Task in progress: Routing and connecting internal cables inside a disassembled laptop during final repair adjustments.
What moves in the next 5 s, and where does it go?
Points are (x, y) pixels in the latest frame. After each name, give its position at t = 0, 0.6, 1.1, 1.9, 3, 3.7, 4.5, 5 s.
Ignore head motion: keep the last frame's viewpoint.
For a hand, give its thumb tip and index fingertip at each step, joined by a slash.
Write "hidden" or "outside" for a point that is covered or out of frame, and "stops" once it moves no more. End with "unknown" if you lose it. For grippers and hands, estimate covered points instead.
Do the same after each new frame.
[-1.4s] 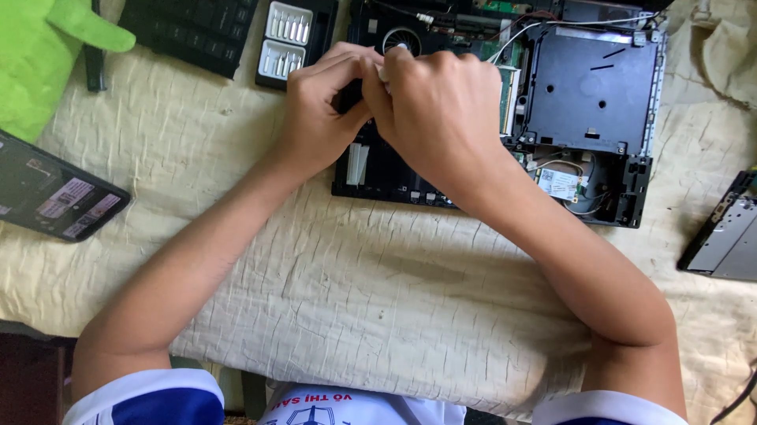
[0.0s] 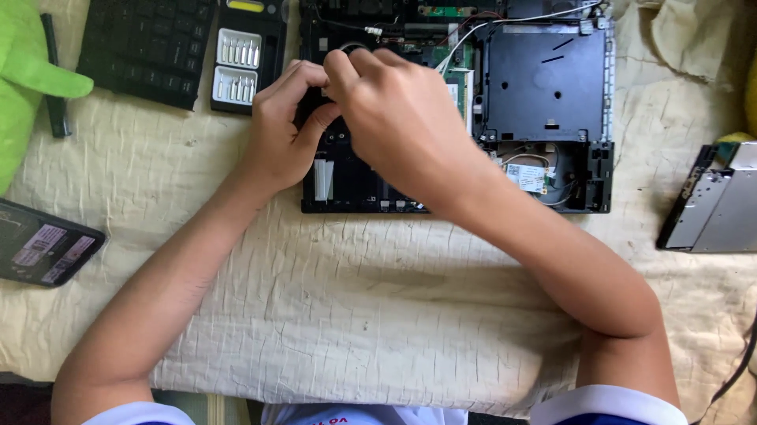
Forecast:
small silver screwdriver: (330, 87) (321, 91) (337, 104) (331, 116) (336, 119) (342, 126) hidden hidden
left hand: (341, 99)/(337, 96) (306, 113)/(337, 92) (301, 113)/(333, 106) (312, 117)/(334, 117) (353, 148)/(340, 115) (340, 141)/(346, 132) (335, 132)/(347, 102) (338, 109)/(337, 136)
right hand: (371, 91)/(349, 88) (337, 95)/(345, 101) (326, 107)/(350, 118) (335, 117)/(358, 125) (315, 118)/(376, 136) (368, 113)/(349, 129) (360, 98)/(361, 123) (347, 98)/(353, 112)

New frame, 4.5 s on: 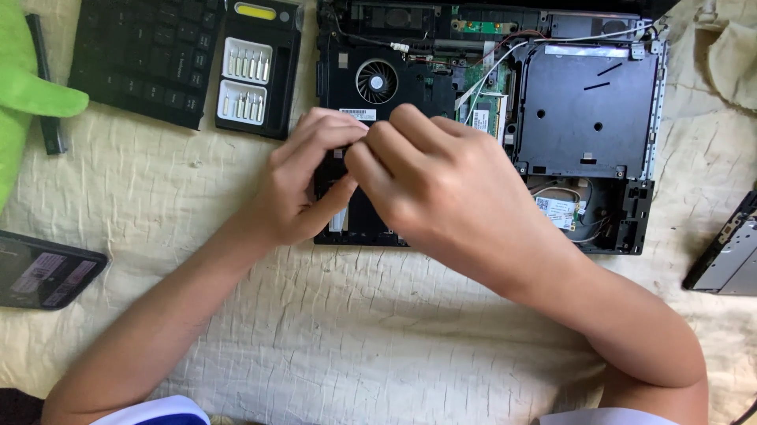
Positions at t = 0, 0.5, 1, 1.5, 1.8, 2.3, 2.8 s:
left hand: (357, 178)/(370, 138) (360, 147)/(356, 172) (336, 191)/(362, 150) (361, 153)/(355, 165) (356, 160)/(369, 167) (369, 193)/(360, 156) (355, 162)/(368, 173)
right hand: (386, 141)/(387, 170) (371, 138)/(378, 156) (370, 148)/(376, 167) (348, 143)/(382, 167) (379, 161)/(371, 175) (382, 156)/(372, 172) (399, 161)/(378, 166)

